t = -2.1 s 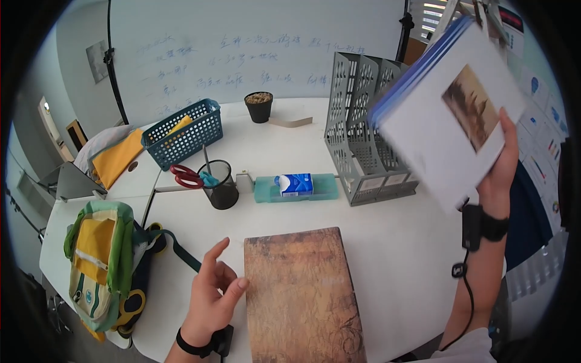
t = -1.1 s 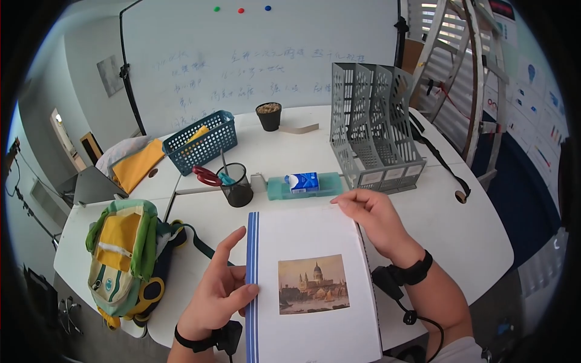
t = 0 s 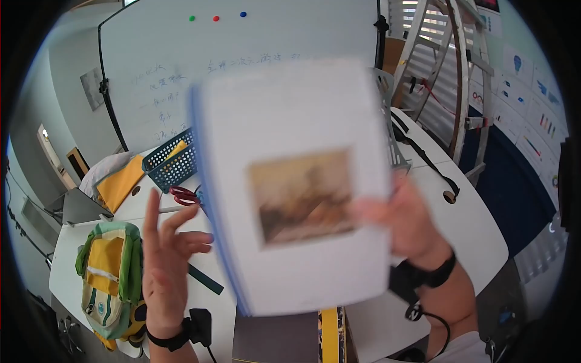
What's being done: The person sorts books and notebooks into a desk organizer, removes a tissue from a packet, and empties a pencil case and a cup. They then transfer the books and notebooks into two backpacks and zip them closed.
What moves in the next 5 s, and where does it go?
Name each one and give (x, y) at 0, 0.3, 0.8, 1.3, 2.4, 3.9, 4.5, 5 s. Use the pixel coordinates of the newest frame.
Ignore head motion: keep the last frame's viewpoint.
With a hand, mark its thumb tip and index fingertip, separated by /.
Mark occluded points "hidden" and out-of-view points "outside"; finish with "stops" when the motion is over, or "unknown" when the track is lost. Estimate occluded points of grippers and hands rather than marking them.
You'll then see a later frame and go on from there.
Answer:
white book with blue spine and cover painting: (295, 191) (392, 97) (334, 128) (344, 138) (331, 139) (333, 141) (333, 121) (331, 138)
gray book with yellow spine: (289, 336) (289, 336) (289, 336) (289, 336) (286, 296) (414, 118) (369, 108) (371, 112)
left hand: (150, 274)/(157, 190) (202, 280)/(179, 235) (224, 286)/(209, 251) (226, 283)/(220, 259) (235, 288)/(230, 290) (330, 108)/(330, 118) (360, 134)/(340, 120) (333, 160)/(344, 126)
right hand: (343, 218)/(322, 194) (394, 113)/(393, 111) (334, 154)/(342, 137) (335, 155)/(349, 134) (332, 180)/(345, 147) (424, 139)/(416, 131) (347, 132)/(363, 124) (357, 130)/(364, 123)

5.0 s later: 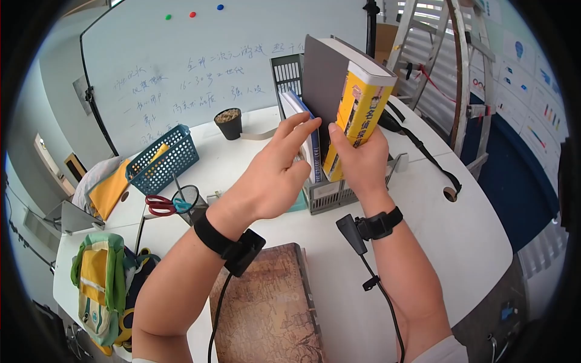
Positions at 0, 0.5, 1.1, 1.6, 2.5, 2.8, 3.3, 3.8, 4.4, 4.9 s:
white book with blue spine and cover painting: (304, 136) (301, 139) (297, 137) (306, 154) (318, 168) (318, 175) (309, 171) stops
gray book with yellow spine: (345, 104) (323, 109) (318, 118) (332, 145) (343, 178) (343, 180) (340, 181) stops
brown USA book: (268, 307) (268, 307) (268, 307) (268, 307) (268, 307) (268, 307) (268, 307) (276, 314) (466, 269) (445, 146)
gray plastic file organizer: (334, 145) (334, 145) (334, 145) (355, 150) (372, 167) (368, 166) (365, 171) stops
left hand: (300, 167)/(316, 123) (290, 169)/(313, 127) (279, 176)/(305, 124) (303, 161)/(324, 110) (314, 190)/(340, 143) (310, 193)/(343, 159) (268, 278)/(261, 201) (226, 298)/(216, 287) (228, 319)/(218, 294) (233, 323)/(221, 281)
right hand: (333, 126)/(344, 117) (319, 135)/(329, 124) (314, 155)/(327, 142) (350, 212)/(351, 208) (355, 244)/(356, 216) (353, 246)/(355, 219) (341, 204)/(346, 164) (319, 333)/(325, 289) (498, 305)/(483, 271) (431, 176)/(470, 141)

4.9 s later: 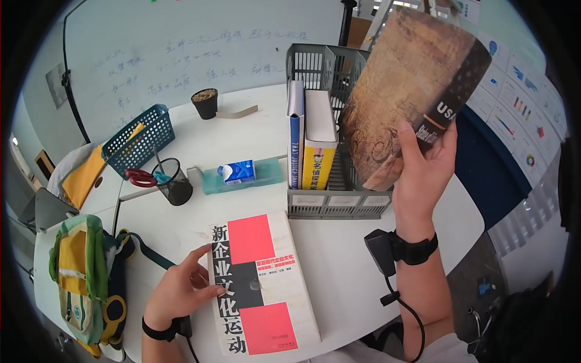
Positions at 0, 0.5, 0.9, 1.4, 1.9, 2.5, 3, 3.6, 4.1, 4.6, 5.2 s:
brown USA book: (413, 100) (378, 95) (352, 121) (363, 124) stops
white book with red and black squares: (261, 285) (261, 285) (261, 285) (254, 283) (313, 243) (444, 112) (387, 124) (405, 134) (405, 134) (401, 134) (362, 100)
translucent white notebook: hidden hidden hidden hidden hidden (253, 291) (270, 300) (333, 262) (427, 230) (470, 136) (392, 100)
left hand: (224, 293)/(207, 249) (221, 293)/(205, 249) (220, 290)/(203, 281) (215, 285)/(207, 283) (161, 255)/(161, 251) (216, 286)/(204, 255) (219, 292)/(204, 278) (285, 250)/(270, 230) (384, 257)/(380, 252) (409, 192)/(438, 135) (355, 228)/(373, 199)
right hand: (403, 123)/(433, 100) (356, 122)/(394, 95) (337, 164)/(368, 129) (297, 288)/(302, 262) (375, 282)/(369, 227) (446, 132)/(466, 118) (377, 158)/(395, 134) (405, 248)/(396, 223) (447, 246)/(442, 233) (463, 177)/(453, 174) (404, 149)/(408, 125)

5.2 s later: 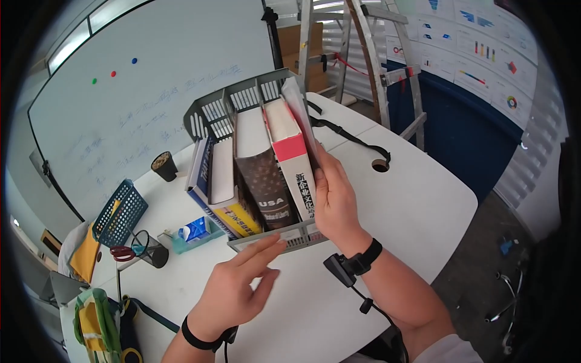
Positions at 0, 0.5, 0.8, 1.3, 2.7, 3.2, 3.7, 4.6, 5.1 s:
gray plastic file organizer: (259, 165) (259, 172) (260, 176) (252, 163) (248, 143) stops
blue tissue packet: (193, 230) (193, 230) (193, 230) (193, 230) (194, 259) (212, 319) (212, 316) (211, 309) (225, 297)
white folded tissue: hidden hidden hidden hidden hidden hidden hidden (193, 313) (200, 350)
left hand: (272, 276)/(282, 245) (238, 275)/(233, 249) (235, 271)/(229, 241) (244, 274)/(232, 233) (172, 310)/(168, 303) (199, 316)/(195, 309) (204, 322)/(199, 317) (187, 318)/(179, 315) (190, 337)/(188, 332)
right hand: (319, 173)/(315, 144) (323, 199)/(324, 196) (323, 208)/(326, 177) (311, 201)/(311, 177) (205, 266)/(192, 246) (214, 324)/(214, 301) (217, 321)/(214, 304) (197, 306)/(210, 316) (214, 299)/(213, 298)

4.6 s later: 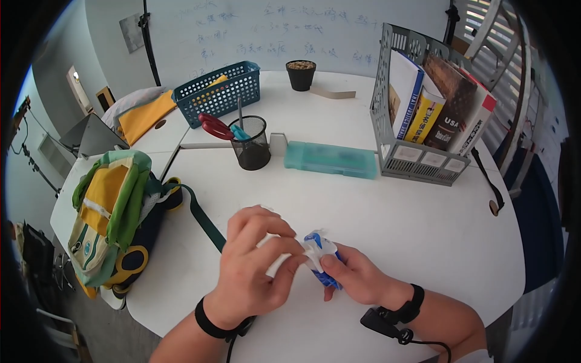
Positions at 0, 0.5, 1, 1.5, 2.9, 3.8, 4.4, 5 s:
blue tissue packet: (323, 260) (351, 252) (337, 270) (339, 270) (333, 264) (336, 238) (329, 259) (337, 269)
white folded tissue: (308, 257) (287, 315) (305, 318) stops
white folded tissue: hidden hidden hidden hidden hidden (311, 238) (324, 303) (324, 303)
left hand: (294, 260)/(295, 255) (289, 292)/(289, 283) (324, 271)/(332, 260) (322, 273)/(329, 271) (313, 272)/(311, 280) (263, 237)/(255, 240) (306, 265)/(307, 252) (314, 274)/(315, 269)
right hand: (322, 251)/(306, 265) (347, 250)/(323, 244) (327, 284)/(317, 271) (344, 262)/(317, 250) (341, 260)/(337, 259) (337, 256)/(325, 260) (336, 269)/(319, 252) (330, 279)/(324, 274)

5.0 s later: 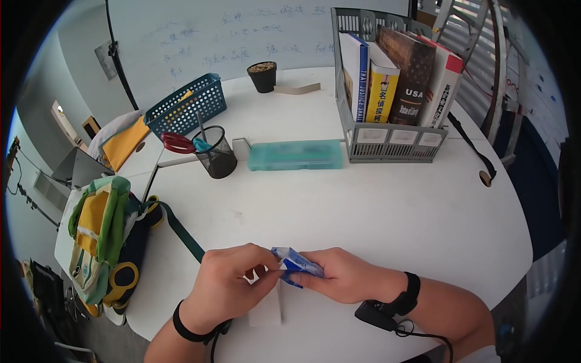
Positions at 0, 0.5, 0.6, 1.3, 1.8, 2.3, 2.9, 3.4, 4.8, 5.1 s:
blue tissue packet: (297, 266) (300, 254) (305, 234) (312, 244) (307, 251) (294, 259) (283, 259) (283, 266) (302, 286) (309, 289)
white folded tissue: hidden (258, 247) (238, 250) (250, 285) (255, 253) (269, 255) (252, 254) (252, 261) (280, 284) (293, 285)
left hand: (274, 273)/(271, 268) (229, 242)/(212, 236) (219, 239)/(206, 229) (240, 293)/(248, 267) (240, 256)/(230, 237) (254, 262)/(248, 253) (255, 254)/(242, 251) (260, 259)/(245, 256) (271, 291)/(277, 280) (273, 288)/(279, 287)
right hand: (291, 277)/(291, 272) (294, 279)/(290, 283) (298, 264)/(287, 261) (307, 253)/(294, 238) (300, 272)/(287, 248) (294, 277)/(281, 254) (296, 270)/(278, 245) (291, 291)/(272, 252) (295, 316)/(278, 297) (293, 306)/(285, 306)

